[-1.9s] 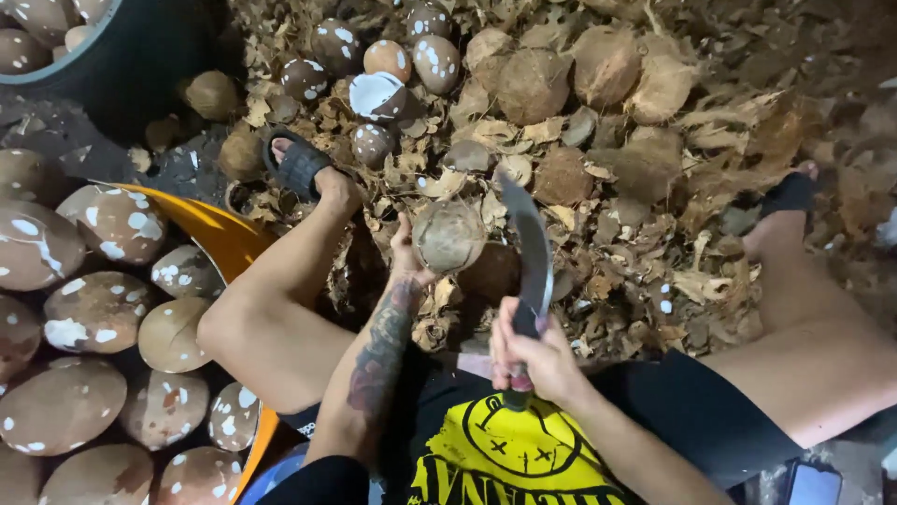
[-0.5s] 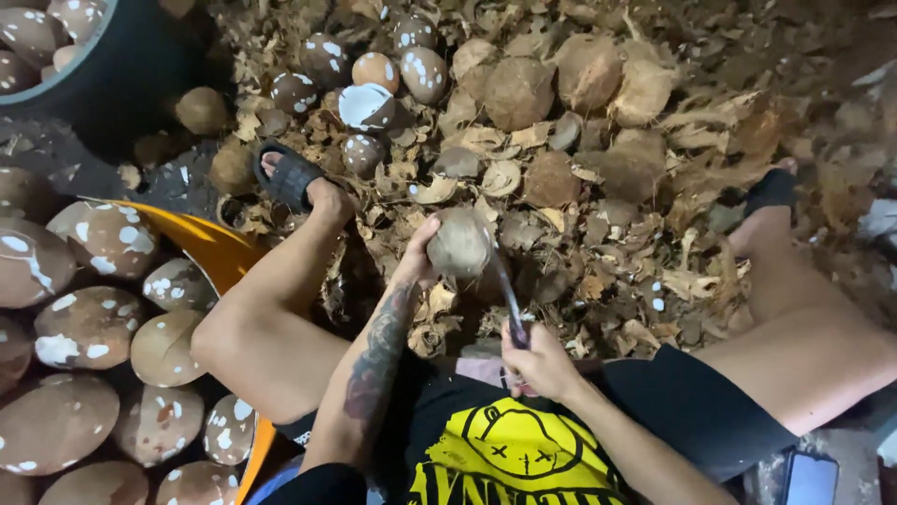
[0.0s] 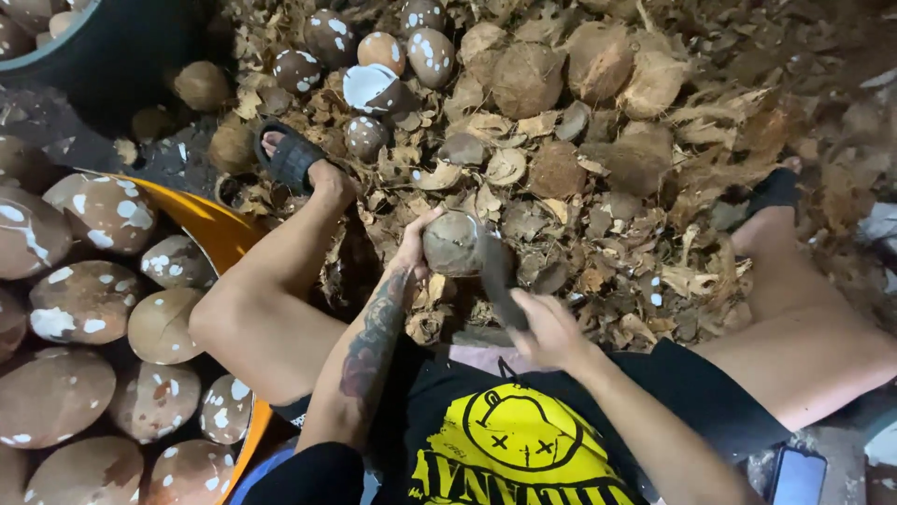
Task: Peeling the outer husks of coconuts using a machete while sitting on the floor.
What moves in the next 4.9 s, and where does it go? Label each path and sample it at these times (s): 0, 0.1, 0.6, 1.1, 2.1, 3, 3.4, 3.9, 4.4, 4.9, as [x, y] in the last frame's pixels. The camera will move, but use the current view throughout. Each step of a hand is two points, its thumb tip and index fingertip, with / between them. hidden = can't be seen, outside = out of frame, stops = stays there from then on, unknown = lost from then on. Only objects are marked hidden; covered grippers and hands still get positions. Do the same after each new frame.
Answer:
curved machete: [498, 281] [507, 287] [496, 289] [635, 422] [527, 294] [591, 308] [520, 272] [541, 285] [523, 285] [547, 297]
small pale brown coconut: [453, 244] [460, 256] [452, 245] [455, 253] [447, 252] [450, 228] [445, 230] [439, 237] [458, 244] [452, 222]
left hand: [441, 206]/[453, 213] [447, 216]/[456, 216] [437, 211]/[457, 221] [434, 223]/[454, 227] [421, 217]/[440, 217] [435, 211]/[441, 191] [415, 200]/[444, 201] [404, 197]/[438, 201] [435, 202]/[455, 211] [445, 215]/[436, 190]
right hand: [512, 353]/[523, 338] [512, 338]/[522, 344] [517, 337]/[529, 342] [525, 351]/[534, 341] [526, 346]/[525, 347] [541, 328]/[542, 326] [518, 325]/[527, 340] [537, 331]/[539, 338] [522, 336]/[528, 348] [516, 323]/[516, 325]

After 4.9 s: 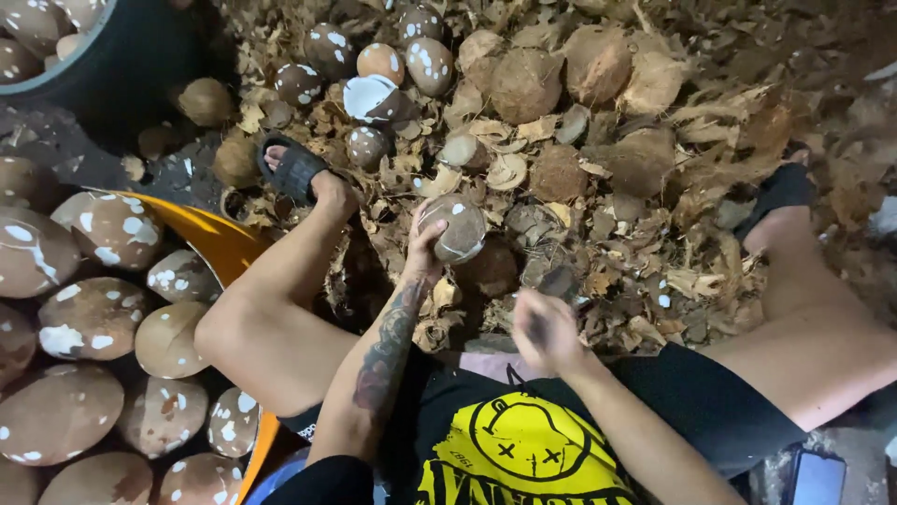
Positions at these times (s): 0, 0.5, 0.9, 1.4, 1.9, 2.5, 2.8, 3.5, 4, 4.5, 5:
curved machete: [549, 302] [544, 283] [618, 286] [504, 287] [487, 288] [611, 346] [501, 282] [501, 290] [483, 293] [501, 300] [544, 308]
small pale brown coconut: [453, 229] [453, 240] [453, 242] [462, 253] [453, 247] [455, 238] [453, 241] [457, 251] [460, 246] [462, 251] [455, 248]
left hand: [446, 222]/[436, 196] [421, 217]/[454, 213] [419, 216]/[455, 215] [450, 230]/[462, 222] [441, 235]/[455, 205] [425, 222]/[436, 215] [426, 218]/[450, 217] [438, 226]/[457, 206] [441, 210]/[481, 215] [447, 225]/[467, 208] [414, 222]/[450, 226]
right hand: [519, 329]/[518, 331] [504, 348]/[504, 345] [553, 357]/[563, 348] [513, 346]/[520, 348] [486, 348]/[492, 350] [520, 416]/[535, 398] [512, 339]/[515, 330] [507, 346]/[511, 345] [493, 361]/[484, 332] [493, 359]/[497, 355] [521, 371]/[532, 370]

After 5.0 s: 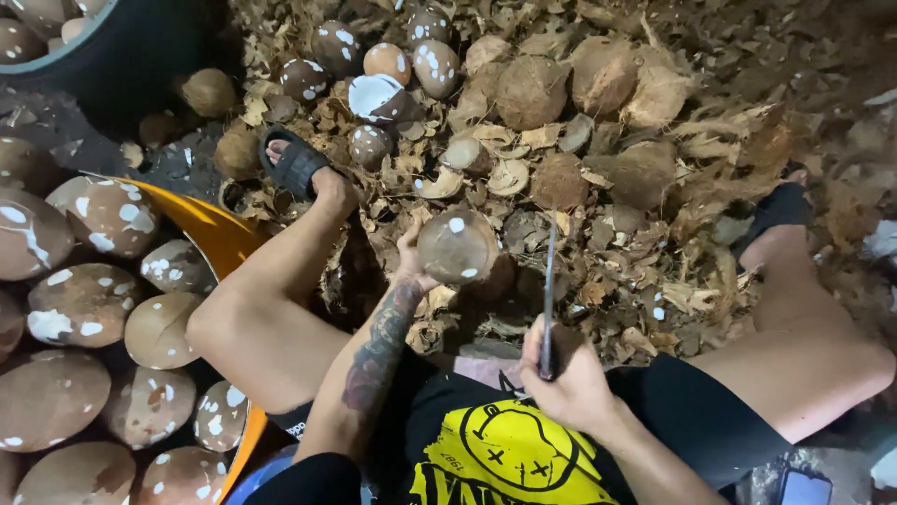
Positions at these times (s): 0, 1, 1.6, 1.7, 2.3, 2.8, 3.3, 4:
curved machete: [548, 309] [512, 289] [503, 278] [497, 279] [681, 450] [546, 283] [528, 296] [542, 280]
left hand: [418, 219]/[453, 224] [435, 214]/[455, 219] [427, 214]/[451, 215] [428, 215]/[450, 217] [412, 207]/[456, 208] [424, 215]/[453, 222] [418, 204]/[439, 205] [405, 204]/[445, 202]
right hand: [522, 371]/[534, 371] [513, 342]/[518, 342] [488, 342]/[497, 335] [487, 343]/[495, 339] [525, 358]/[532, 358] [523, 339]/[531, 346] [522, 347]/[523, 346] [522, 331]/[526, 332]

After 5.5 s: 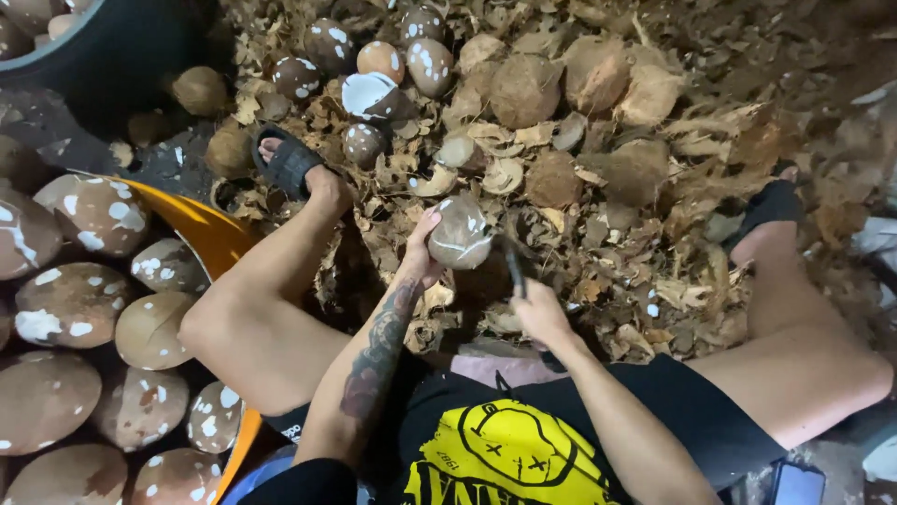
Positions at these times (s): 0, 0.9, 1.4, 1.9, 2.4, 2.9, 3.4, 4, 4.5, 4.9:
curved machete: [514, 267] [494, 315] [506, 282] [541, 275] [556, 259] [527, 269] [492, 277] [486, 278] [497, 269] [527, 252]
small pale brown coconut: [458, 234] [453, 247] [454, 250] [462, 255] [470, 236] [451, 227] [456, 243] stops
left hand: [433, 215]/[443, 205] [433, 217]/[456, 225] [434, 217]/[456, 224] [440, 210]/[472, 215] [434, 206]/[466, 214] [407, 208]/[442, 204] [447, 214]/[449, 208] [441, 219]/[449, 215] [441, 217]/[444, 209] [438, 219]/[441, 213]
right hand: [509, 310]/[510, 307] [509, 341]/[517, 327] [511, 328]/[518, 326] [529, 320]/[533, 317] [537, 297]/[541, 297] [522, 314]/[532, 296] [503, 323]/[504, 302] [507, 319]/[509, 301] [505, 313]/[507, 304] [525, 292]/[540, 278]

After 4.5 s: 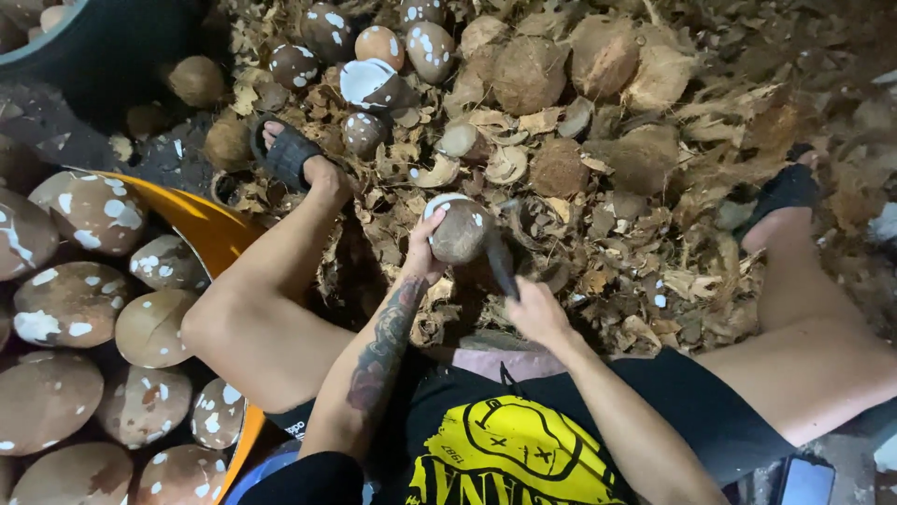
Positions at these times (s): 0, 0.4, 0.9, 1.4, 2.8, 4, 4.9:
curved machete: [500, 262] [530, 244] [545, 226] [528, 197] hidden [396, 111] outside
small pale brown coconut: [458, 230] [456, 233] [457, 228] [452, 198] [305, 19] stops
brown fibrous coconut: [641, 159] [641, 159] [641, 159] [641, 159] [641, 159] [641, 159] [320, 134]
left hand: [440, 212]/[444, 203] [437, 215]/[441, 207] [455, 205]/[443, 196] [445, 177]/[433, 142] [274, 113]/[258, 108] [243, 175]/[237, 166] [334, 151]/[308, 107]
right hand: [511, 307]/[512, 298] [529, 284]/[545, 269] [534, 268]/[553, 254] [441, 170]/[459, 159] [379, 69]/[376, 45] [396, 126]/[400, 126] [384, 5]/[385, 16]

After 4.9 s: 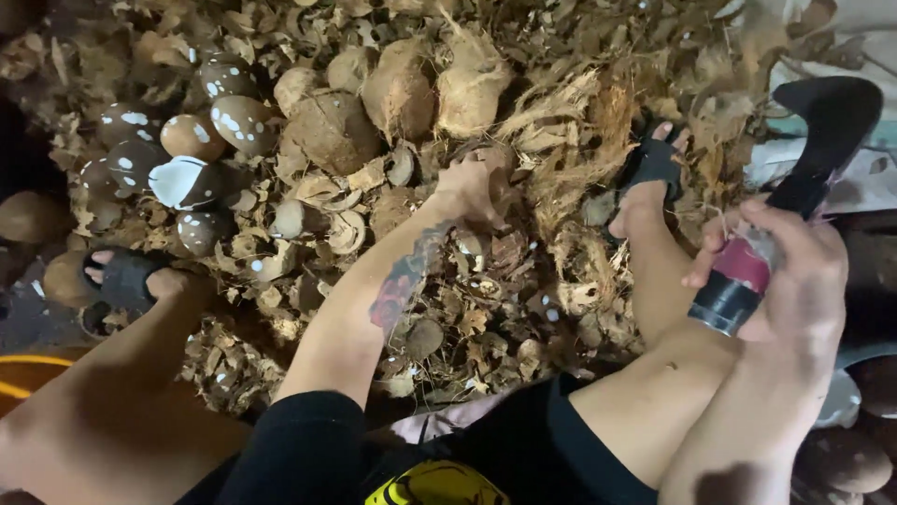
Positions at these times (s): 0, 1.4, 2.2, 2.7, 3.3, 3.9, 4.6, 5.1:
curved machete: [813, 161] outside [609, 376] [617, 384] [669, 373] [755, 411] stops
brown fibrous coconut: [485, 178] [566, 276] [558, 286] [553, 290] [560, 301] [590, 357] [592, 345] [574, 359]
left hand: [491, 223]/[503, 158] [564, 245]/[581, 258] [545, 252]/[567, 262] [544, 256]/[565, 267] [554, 269]/[580, 284] [623, 429]/[647, 365] [606, 397]/[638, 344] [611, 414]/[650, 364]
right hand: [761, 205]/[742, 211] [699, 490]/[716, 504] [566, 406]/[568, 410] [566, 409]/[564, 413] [604, 377]/[618, 397] [729, 399]/[661, 413] [622, 401]/[679, 332] [749, 391]/[707, 394]

